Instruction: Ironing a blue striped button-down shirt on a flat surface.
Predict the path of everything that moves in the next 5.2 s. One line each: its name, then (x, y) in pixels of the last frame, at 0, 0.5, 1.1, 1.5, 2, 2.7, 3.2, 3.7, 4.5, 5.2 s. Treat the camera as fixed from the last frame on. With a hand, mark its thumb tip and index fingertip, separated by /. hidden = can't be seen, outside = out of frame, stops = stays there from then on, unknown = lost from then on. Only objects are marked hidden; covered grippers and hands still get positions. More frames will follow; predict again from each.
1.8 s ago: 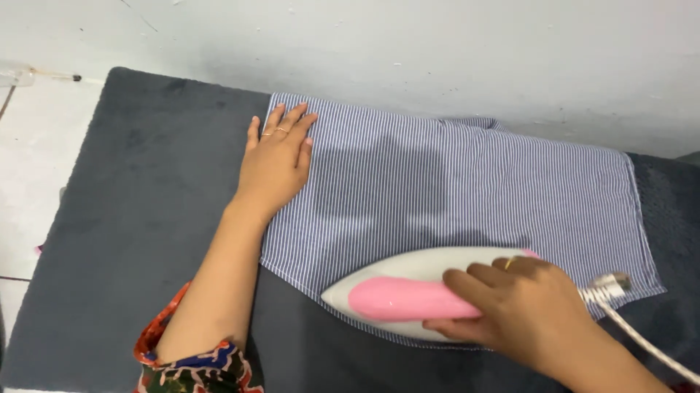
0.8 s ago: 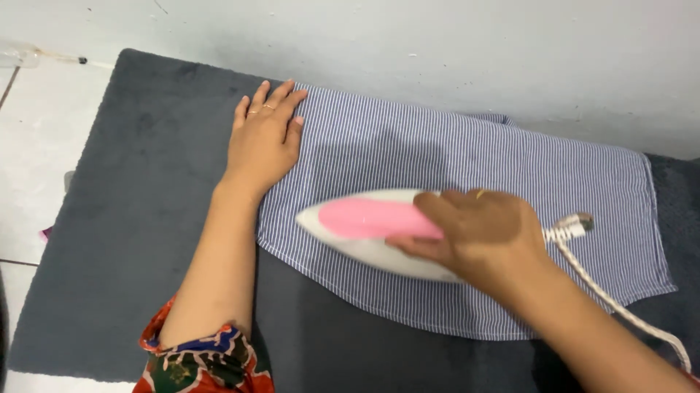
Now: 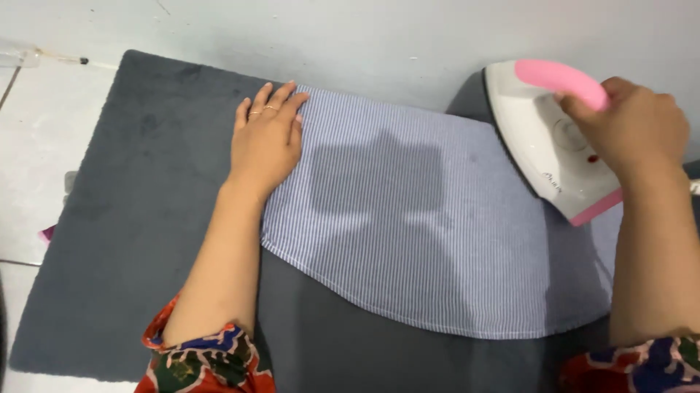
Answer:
white and pink clothes iron: (563, 136) (532, 221) (547, 289) (638, 226) (650, 270) (665, 216) (624, 232) (620, 215) (572, 192) (685, 254)
left hand: (297, 119)/(303, 98) (294, 119)/(300, 97) (295, 120)/(303, 97) (297, 119)/(304, 97) (364, 164)/(370, 131) (423, 220)/(424, 182) (425, 218)/(429, 180) (420, 216)/(421, 180) (421, 216)/(420, 175) (453, 221)/(453, 177)
right hand: (556, 102)/(595, 107) (535, 201)/(562, 193) (556, 294)/(584, 277) (645, 204)/(671, 215) (660, 249)/(677, 262) (682, 183)/outside (638, 207)/(680, 216) (628, 183)/(670, 192) (573, 168)/(610, 159) outside

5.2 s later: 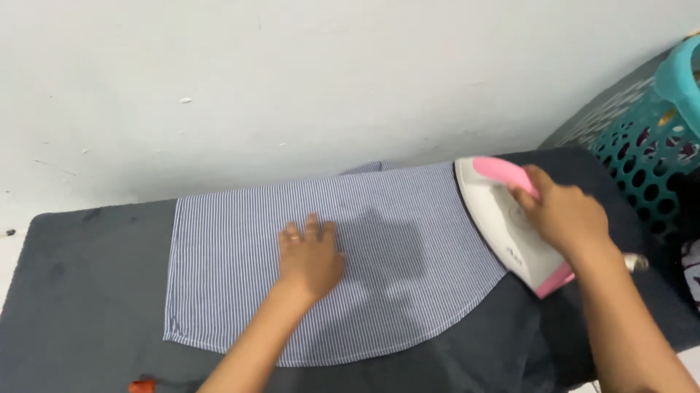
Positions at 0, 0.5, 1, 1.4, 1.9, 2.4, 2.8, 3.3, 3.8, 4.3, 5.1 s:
white and pink clothes iron: (512, 224) (496, 243) (506, 199) (513, 260) (479, 200) (499, 234) (465, 254) (456, 206) (463, 228) (458, 272) (419, 204)
left hand: (337, 255)/(328, 218) (417, 237)/(405, 207) (411, 233)/(404, 207) (409, 231)/(402, 206) (409, 230)/(400, 203) (407, 229)/(399, 204) (367, 213)/(362, 178) (375, 217)/(368, 191) (376, 218)/(369, 191) (372, 217)/(370, 188) (359, 210)/(356, 178)
right hand: (511, 191)/(527, 169) (487, 214)/(497, 185) (505, 164)/(516, 143) (516, 234)/(524, 206) (475, 168)/(485, 145) (497, 204)/(505, 178) (463, 228)/(463, 200) (450, 171)/(457, 150) (463, 195)/(471, 172) (458, 248)/(464, 216) (411, 168)/(420, 147)

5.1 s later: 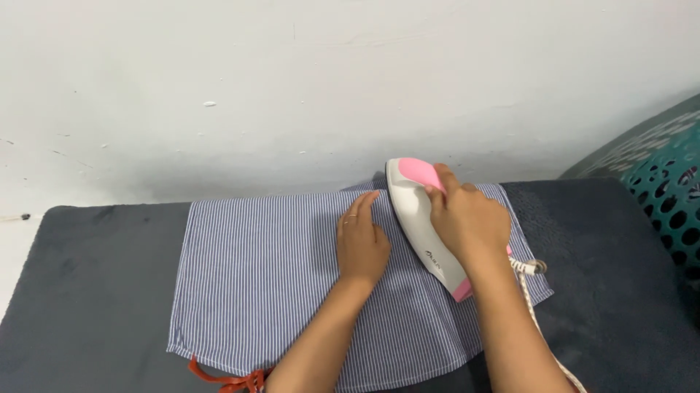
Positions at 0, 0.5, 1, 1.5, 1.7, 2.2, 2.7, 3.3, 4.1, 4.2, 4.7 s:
white and pink clothes iron: (435, 226) (420, 283) (451, 232) (421, 250) (423, 278) (427, 319) (426, 337) (499, 239) (544, 253) (535, 264) (520, 219)
left hand: (372, 225)/(372, 192) (348, 211)/(343, 186) (362, 220)/(355, 188) (315, 199)/(321, 183) (307, 197)/(316, 179) (308, 198)/(316, 180) (316, 199)/(323, 184) (321, 198)/(325, 186) stops
right hand: (431, 188)/(441, 166) (422, 262)/(425, 223) (448, 200)/(458, 177) (408, 225)/(442, 229) (413, 264)/(442, 255) (420, 323)/(446, 303) (434, 356)/(450, 326) (493, 223)/(528, 213) (541, 220)/(578, 238) (536, 232)/(574, 246) (515, 189)/(552, 193)

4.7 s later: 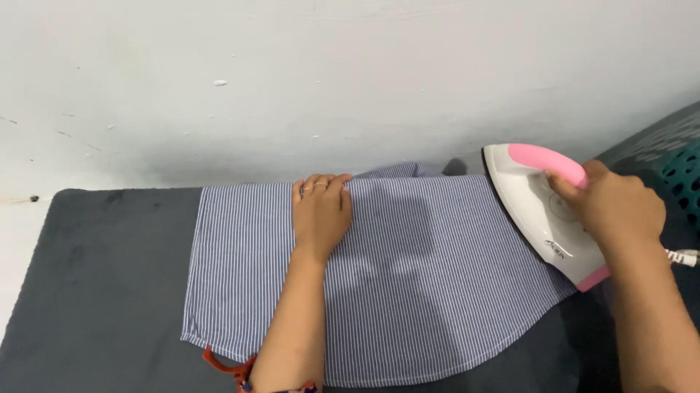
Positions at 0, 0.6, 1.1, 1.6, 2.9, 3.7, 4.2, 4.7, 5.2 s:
white and pink clothes iron: (550, 212) (524, 259) (485, 212) (480, 247) (367, 216) (307, 214) (267, 254) (237, 261) (302, 338)
left hand: (343, 190)/(347, 178) (343, 188)/(345, 177) (342, 190)/(345, 176) (339, 190)/(343, 174) (233, 219)/(224, 190) (217, 219)/(212, 193) (183, 215)/(182, 184) (166, 205)/(168, 179) (255, 232)/(251, 204)
right hand: (547, 181)/(586, 185) (525, 233)/(560, 235) (478, 180)/(515, 186) (475, 227)/(506, 219) (348, 178)/(388, 184) (288, 179)/(331, 180) (248, 236)/(286, 222) (219, 253)/(250, 229) (294, 348)/(327, 324)

